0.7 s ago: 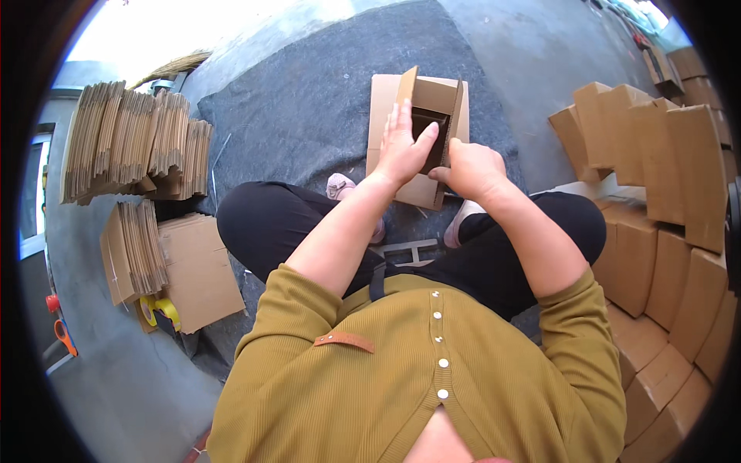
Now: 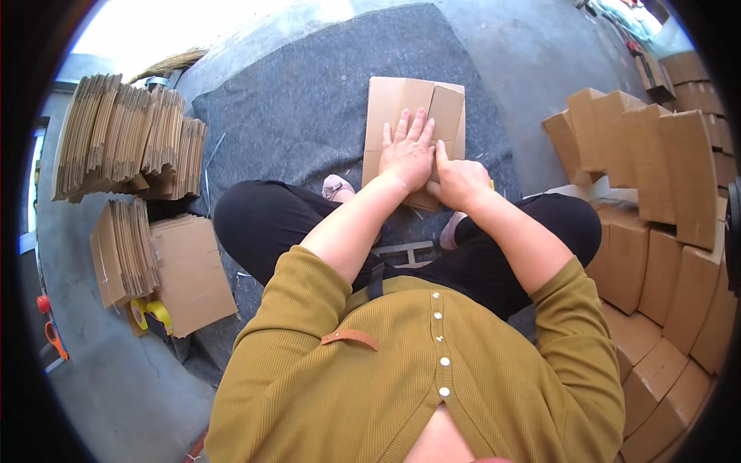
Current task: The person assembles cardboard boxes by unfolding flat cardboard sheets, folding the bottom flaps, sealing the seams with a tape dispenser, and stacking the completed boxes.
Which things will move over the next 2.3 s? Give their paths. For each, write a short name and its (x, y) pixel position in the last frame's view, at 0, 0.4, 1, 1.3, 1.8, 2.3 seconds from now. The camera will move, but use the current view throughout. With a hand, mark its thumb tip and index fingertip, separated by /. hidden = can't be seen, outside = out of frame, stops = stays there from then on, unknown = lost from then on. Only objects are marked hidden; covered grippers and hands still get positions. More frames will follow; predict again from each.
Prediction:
blue and orange tape dispenser: hidden (473, 172) (477, 149) (481, 152) (474, 129) (471, 128)
left hand: (434, 147)/(431, 118) (438, 146)/(434, 117) (424, 145)/(434, 137) (428, 153)/(431, 148) (415, 173)/(431, 136) (421, 194)/(423, 136)
right hand: (432, 182)/(445, 142) (442, 138)/(456, 135) (447, 143)/(459, 130) (460, 138)/(469, 134) (451, 109)/(457, 94) (443, 103)/(448, 91)

